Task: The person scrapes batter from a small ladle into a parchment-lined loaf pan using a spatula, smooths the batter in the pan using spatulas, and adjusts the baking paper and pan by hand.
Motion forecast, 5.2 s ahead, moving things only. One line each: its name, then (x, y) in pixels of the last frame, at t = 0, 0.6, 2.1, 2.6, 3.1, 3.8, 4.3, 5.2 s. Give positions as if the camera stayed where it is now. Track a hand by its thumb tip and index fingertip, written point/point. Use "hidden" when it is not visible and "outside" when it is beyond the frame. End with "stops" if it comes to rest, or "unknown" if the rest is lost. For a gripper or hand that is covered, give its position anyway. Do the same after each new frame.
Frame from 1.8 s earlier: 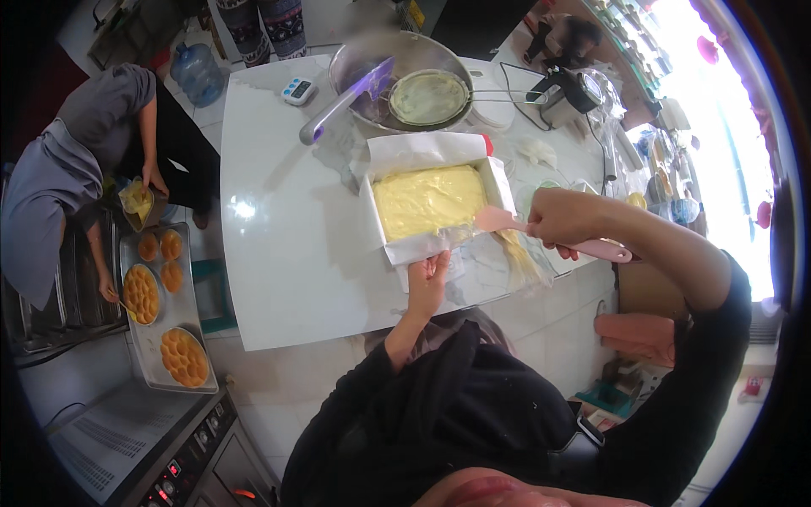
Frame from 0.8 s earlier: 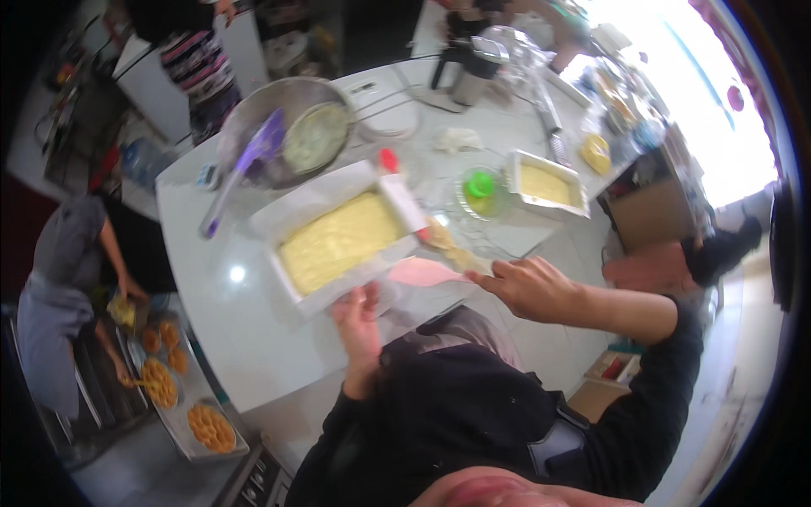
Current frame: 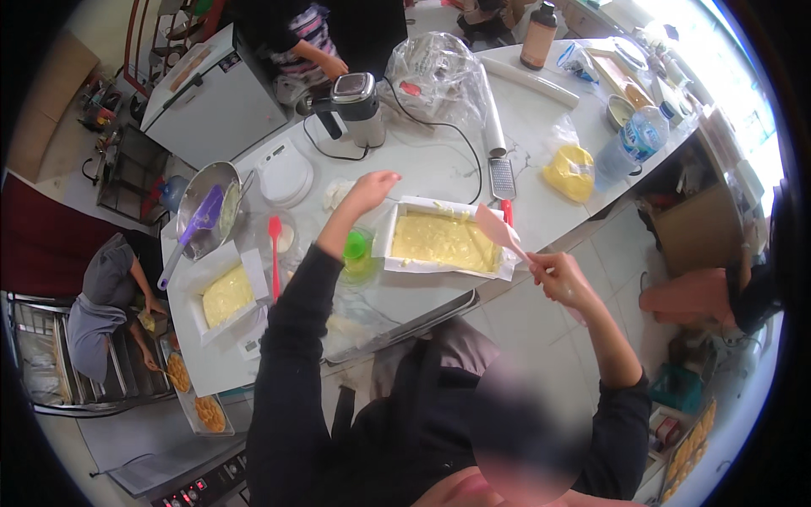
pink silicone spatula: (522, 255) (498, 249) (515, 256) (503, 252) (505, 293) (516, 257) (482, 253) (476, 253)
left hand: (395, 178)/(399, 181) (433, 190)/(431, 194) (434, 188)/(427, 192) (406, 184)/(402, 177) (421, 280)/(423, 278) (426, 272)/(428, 274) stops
right hand: (537, 267)/(527, 258) (513, 261)/(502, 254) (527, 270)/(519, 258) (520, 279)/(511, 258) (524, 316)/(514, 296) (546, 256)/(525, 252) (511, 249)/(492, 247) (511, 256)/(479, 247)

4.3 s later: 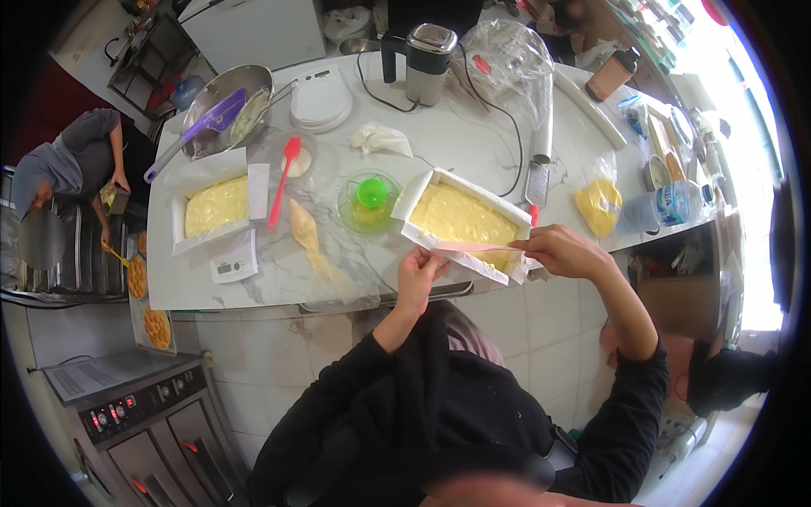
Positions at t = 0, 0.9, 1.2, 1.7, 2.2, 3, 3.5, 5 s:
pink silicone spatula: (503, 248) (501, 246) (484, 223) (477, 233) (528, 301) (446, 229) (447, 212) (499, 235)
left hand: (438, 251)/(440, 251) (442, 250)/(442, 248) (440, 247)/(439, 248) (398, 217)/(391, 219) (407, 221)/(402, 218) (407, 235)/(408, 210) (400, 224)/(410, 191) (375, 229)/(382, 203)
right hand: (533, 255)/(514, 246) (534, 262)/(506, 241) (512, 246)/(493, 226) (496, 258)/(487, 240) (550, 319)/(540, 313) (481, 253)/(462, 232) (481, 237)/(462, 214) (519, 264)/(510, 247)

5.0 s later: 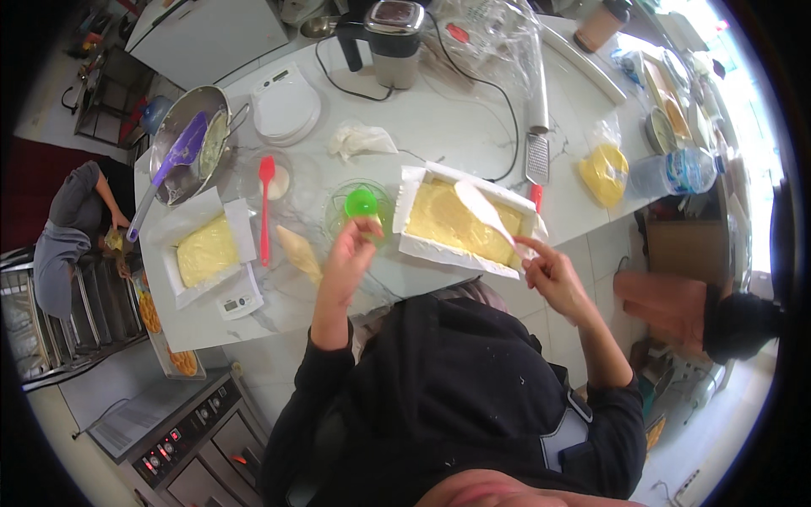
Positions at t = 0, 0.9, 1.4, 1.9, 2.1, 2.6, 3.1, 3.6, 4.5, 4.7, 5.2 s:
pink silicone spatula: (503, 231) (577, 244) (569, 239) (558, 255) (560, 263) (567, 241) (573, 243) (570, 256) (563, 261) (566, 243) (569, 277)
long parchment-lined loaf pan of batter: (464, 223) (468, 221) (464, 219) (464, 219) (464, 219) (464, 219) (464, 219) (464, 219) (467, 216) (469, 213) (472, 204)
left hand: (371, 245)/(373, 216) (469, 257)/(474, 257) (519, 270)/(523, 261) (515, 268)/(519, 270) (516, 271)/(523, 261) (521, 281)/(531, 256) (525, 279)/(533, 265) (524, 280)/(532, 273) (454, 261)/(422, 234) (461, 259)/(428, 227) (462, 256)/(434, 221)
right hand: (527, 261)/(516, 242) (601, 269)/(590, 245) (577, 256)/(572, 239) (565, 275)/(558, 257) (569, 278)/(561, 260) (581, 258)/(571, 239) (580, 255)/(574, 239) (585, 270)/(576, 255) (566, 260)/(566, 257) (582, 251)/(574, 244) (596, 300)/(580, 275)

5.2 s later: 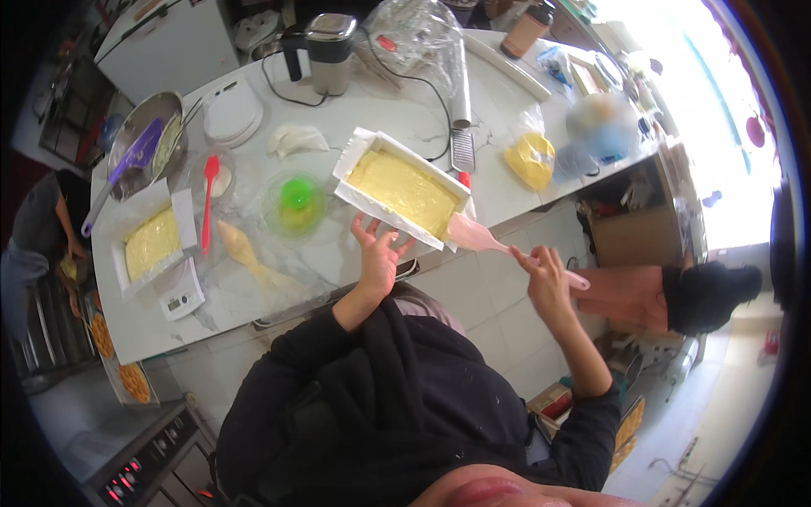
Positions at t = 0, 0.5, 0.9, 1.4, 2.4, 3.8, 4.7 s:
pink silicone spatula: (504, 248) (492, 218) (483, 255) (486, 236) (388, 146) (325, 120) (325, 120)
long parchment-lined loaf pan of batter: (404, 191) (404, 191) (404, 191) (404, 191) (404, 191) (404, 191) (415, 209)
left hand: (395, 236)/(367, 208) (365, 251)/(343, 222) (363, 253)/(342, 227) (345, 246)/(325, 224) (262, 269)/(232, 250) (342, 138)/(342, 126) (362, 177)/(343, 184)
right hand: (538, 271)/(517, 248) (510, 250)/(504, 229) (506, 272)/(496, 256) (511, 259)/(498, 240) (403, 178)/(397, 154) (482, 224)/(476, 223) (467, 215)/(463, 210)

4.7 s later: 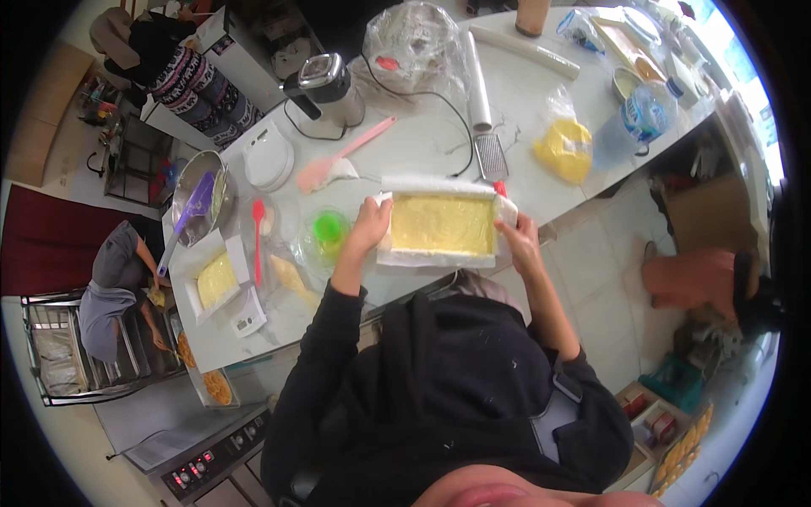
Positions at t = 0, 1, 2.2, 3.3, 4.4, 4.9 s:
long parchment-lined loaf pan of batter: (441, 224) (436, 219) (443, 221) (438, 203) (438, 213) (443, 213)
left hand: (388, 200)/(376, 206) (378, 218)/(368, 219) (381, 209)/(373, 206) (379, 182)/(355, 173) (398, 219)/(401, 220) (407, 223)/(398, 213)
right hand: (495, 224)/(493, 217) (494, 203)/(497, 197) (503, 204)/(502, 203) (518, 204)/(527, 199) (495, 207)/(492, 207) (485, 203)/(483, 197)

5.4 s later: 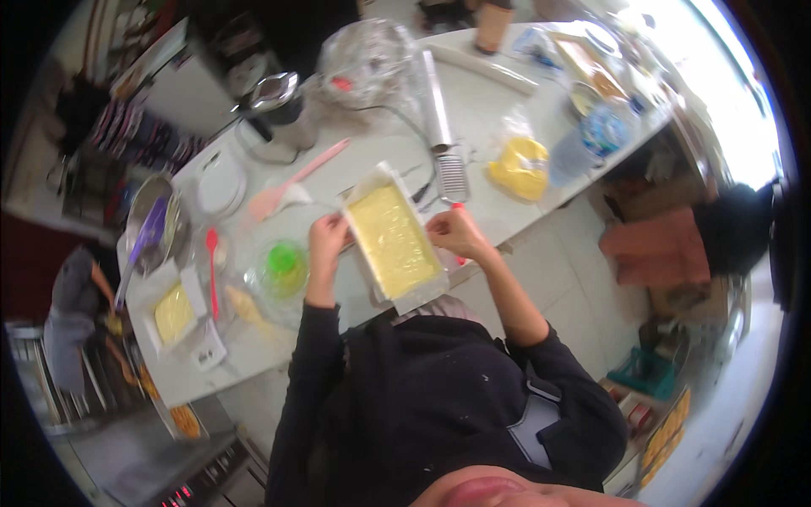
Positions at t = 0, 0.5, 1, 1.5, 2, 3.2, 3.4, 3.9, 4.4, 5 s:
pink silicone spatula: (298, 177) (294, 179) (310, 169) (430, 223) (448, 287) (425, 235) (443, 280) (408, 243) (447, 278) (494, 252)
left hand: (348, 215)/(349, 218) (353, 221)/(357, 222) (361, 239)/(367, 242) (351, 241)/(354, 242) (360, 264)/(370, 264) (373, 290)/(377, 288) (369, 289)/(374, 286) (362, 292)/(369, 288) (365, 289)/(373, 285) (373, 286)/(379, 285)
right hand: (432, 235)/(433, 230) (304, 176)/(291, 165) (325, 173)/(316, 167) (465, 227)/(446, 218) (472, 290)/(456, 284) (453, 245)/(435, 233) (475, 289)/(449, 279) (418, 254)/(407, 246) (469, 285)/(460, 277) (511, 249)/(510, 251)

